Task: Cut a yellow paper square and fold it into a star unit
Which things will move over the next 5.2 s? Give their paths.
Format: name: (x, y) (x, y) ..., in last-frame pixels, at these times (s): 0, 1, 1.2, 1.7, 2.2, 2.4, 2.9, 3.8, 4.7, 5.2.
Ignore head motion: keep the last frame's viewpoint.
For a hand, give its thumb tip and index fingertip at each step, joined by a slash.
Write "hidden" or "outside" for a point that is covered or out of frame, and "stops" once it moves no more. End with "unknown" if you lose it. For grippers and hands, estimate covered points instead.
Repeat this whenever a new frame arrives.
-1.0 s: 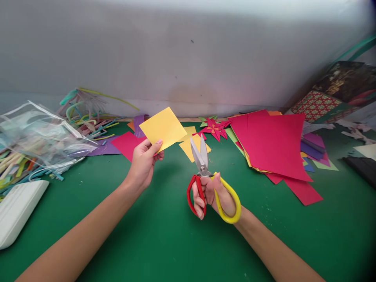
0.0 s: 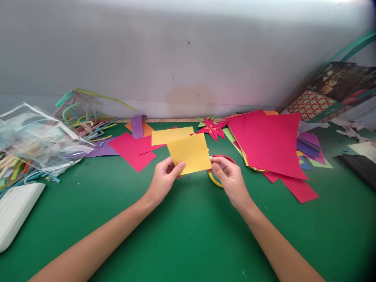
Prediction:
yellow paper square: (190, 154) (201, 189) (199, 184) (199, 179) (202, 192) (202, 195) (200, 191) (199, 161) (164, 132) (163, 131)
red and yellow scissors: (216, 167) (216, 167) (216, 167) (216, 167) (216, 167) (216, 167) (216, 167) hidden (229, 153) (200, 183)
left hand: (186, 163)/(186, 164) (193, 181)/(198, 183) (188, 177)/(193, 179) (187, 171)/(191, 167) (197, 185)/(197, 191) (197, 186)/(198, 193) (194, 183)/(194, 191) (194, 165)/(196, 160) (158, 135)/(160, 131) (158, 134)/(158, 130)
right hand: (212, 163)/(208, 163) (206, 179)/(203, 183) (212, 171)/(211, 174) (214, 167)/(211, 170) (206, 181)/(204, 186) (207, 182)/(207, 188) (219, 173)/(216, 178) (219, 158)/(212, 159) (219, 160)/(217, 158) (218, 172)/(188, 207)

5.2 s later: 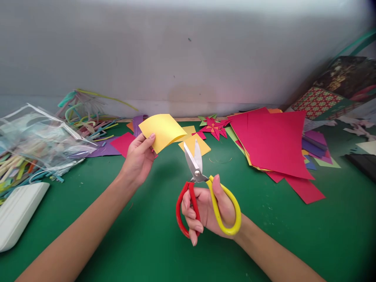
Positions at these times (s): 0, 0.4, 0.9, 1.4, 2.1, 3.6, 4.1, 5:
yellow paper square: (163, 131) (166, 132) (175, 134) (168, 134) (167, 132) (173, 135) (175, 138) (175, 138)
red and yellow scissors: (200, 183) (203, 181) (208, 177) (203, 182) (201, 184) (203, 182) (202, 182) (205, 179)
left hand: (157, 134)/(158, 130) (160, 137)/(163, 131) (165, 141)/(169, 135) (160, 137)/(161, 135) (158, 136)/(160, 133) (173, 146)/(168, 135) (174, 147)/(172, 136) (170, 146)/(169, 137)
right hand: (219, 172)/(188, 208) (222, 170)/(194, 207) (227, 168)/(198, 203) (221, 172)/(194, 211) (220, 172)/(193, 213) (218, 177)/(189, 202) (215, 178)/(189, 201) (221, 175)/(194, 200)

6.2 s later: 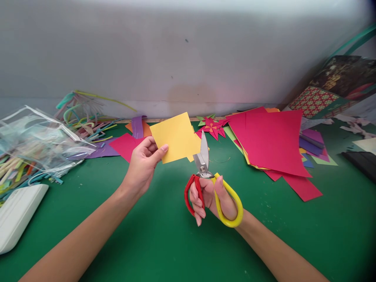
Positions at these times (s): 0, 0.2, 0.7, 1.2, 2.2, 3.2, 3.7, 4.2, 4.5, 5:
yellow paper square: (173, 138) (173, 138) (173, 138) (173, 138) (173, 137) (172, 137) (172, 138) (176, 141) (179, 143) (182, 147)
left hand: (169, 145)/(167, 138) (169, 146)/(168, 138) (169, 145)/(167, 138) (169, 145)/(166, 138) (168, 145)/(166, 138) (168, 145)/(166, 138) (167, 145)/(166, 137) (170, 147)/(169, 138) (172, 149)/(172, 140) (177, 152)/(176, 143)
right hand: (220, 173)/(198, 199) (219, 173)/(198, 199) (220, 174)/(201, 199) (217, 173)/(202, 200) (216, 173)/(203, 199) (214, 173)/(204, 199) (212, 173)/(203, 198) (219, 169)/(197, 196) (220, 168)/(195, 197) (224, 165)/(198, 194)

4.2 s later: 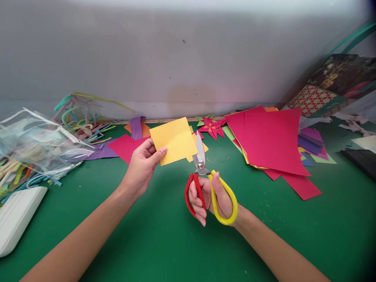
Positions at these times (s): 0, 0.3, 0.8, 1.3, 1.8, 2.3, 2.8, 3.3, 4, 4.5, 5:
yellow paper square: (174, 141) (177, 143) (180, 147) (181, 148) (181, 148) (181, 148) (181, 147) (181, 148) (184, 152) stops
red and yellow scissors: (203, 174) (203, 174) (207, 171) (207, 171) (208, 171) (207, 171) (207, 171) (207, 171) (210, 169) stops
left hand: (168, 148)/(167, 138) (170, 149)/(170, 140) (175, 153)/(174, 144) (176, 154)/(175, 143) (176, 154)/(175, 143) (176, 154)/(175, 144) (176, 154)/(175, 143) (176, 154)/(175, 143) (178, 158)/(178, 145) stops
right hand: (217, 169)/(196, 197) (218, 168)/(193, 197) (222, 165)/(196, 194) (222, 164)/(199, 193) (221, 164)/(202, 193) (222, 165)/(204, 193) (221, 166)/(204, 194) (221, 163)/(204, 193) (225, 161)/(204, 191) (223, 162)/(205, 190) (222, 162)/(207, 191)

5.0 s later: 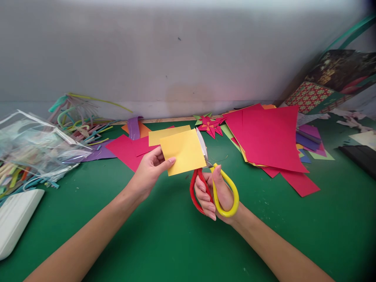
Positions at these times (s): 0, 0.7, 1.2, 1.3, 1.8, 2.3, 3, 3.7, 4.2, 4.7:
yellow paper square: (183, 152) (182, 152) (185, 158) (188, 160) (197, 170) (197, 169) (192, 164) (193, 163) (214, 149) (212, 150)
red and yellow scissors: (208, 168) (224, 153) (219, 153) (219, 154) stops
yellow paper square: hidden (190, 142) (190, 142) (190, 142) (190, 142) (190, 142) (190, 142) (190, 142) (188, 145) (180, 144)
left hand: (177, 158)/(177, 147) (175, 157)/(175, 146) (179, 161)/(180, 150) (181, 164)/(182, 153) (191, 173)/(192, 164) (190, 172)/(190, 163) (184, 164)/(186, 161) (180, 159)/(183, 161) (187, 150)/(180, 139) (170, 142)/(171, 136)
right hand: (219, 161)/(204, 190) (215, 156)/(226, 163) (224, 154)/(222, 151) (222, 153)/(216, 152) (212, 160)/(211, 166) (212, 160)/(209, 166) (203, 167)/(199, 168) (205, 163)/(199, 160) (221, 152)/(219, 152) (219, 153)/(216, 151)

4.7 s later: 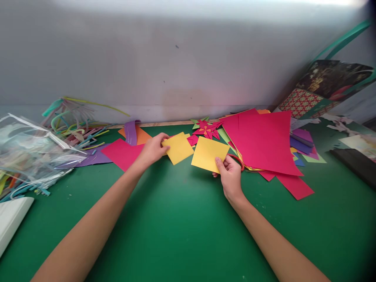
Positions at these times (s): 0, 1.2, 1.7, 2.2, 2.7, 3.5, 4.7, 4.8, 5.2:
yellow paper square: (210, 154) (189, 170) (196, 168) (195, 174) (194, 170) (195, 174) (194, 180) (193, 180) (187, 177)
yellow paper square: (178, 148) (179, 184) (155, 161) (146, 166) stops
left hand: (168, 146)/(169, 140) (184, 171)/(181, 168) (154, 150)/(151, 148) (184, 180)/(186, 180) (181, 171)/(186, 158) (181, 175)/(187, 174) (188, 182)/(187, 184) (188, 181)/(188, 182) (184, 175)/(188, 162)
right hand: (217, 157)/(214, 155) (201, 167)/(202, 165) (207, 162)/(208, 167) (203, 165)/(203, 166) (205, 163)/(206, 164) (204, 165)/(204, 167) (199, 172)/(195, 171) (198, 172)/(194, 172) (192, 177)/(191, 173)

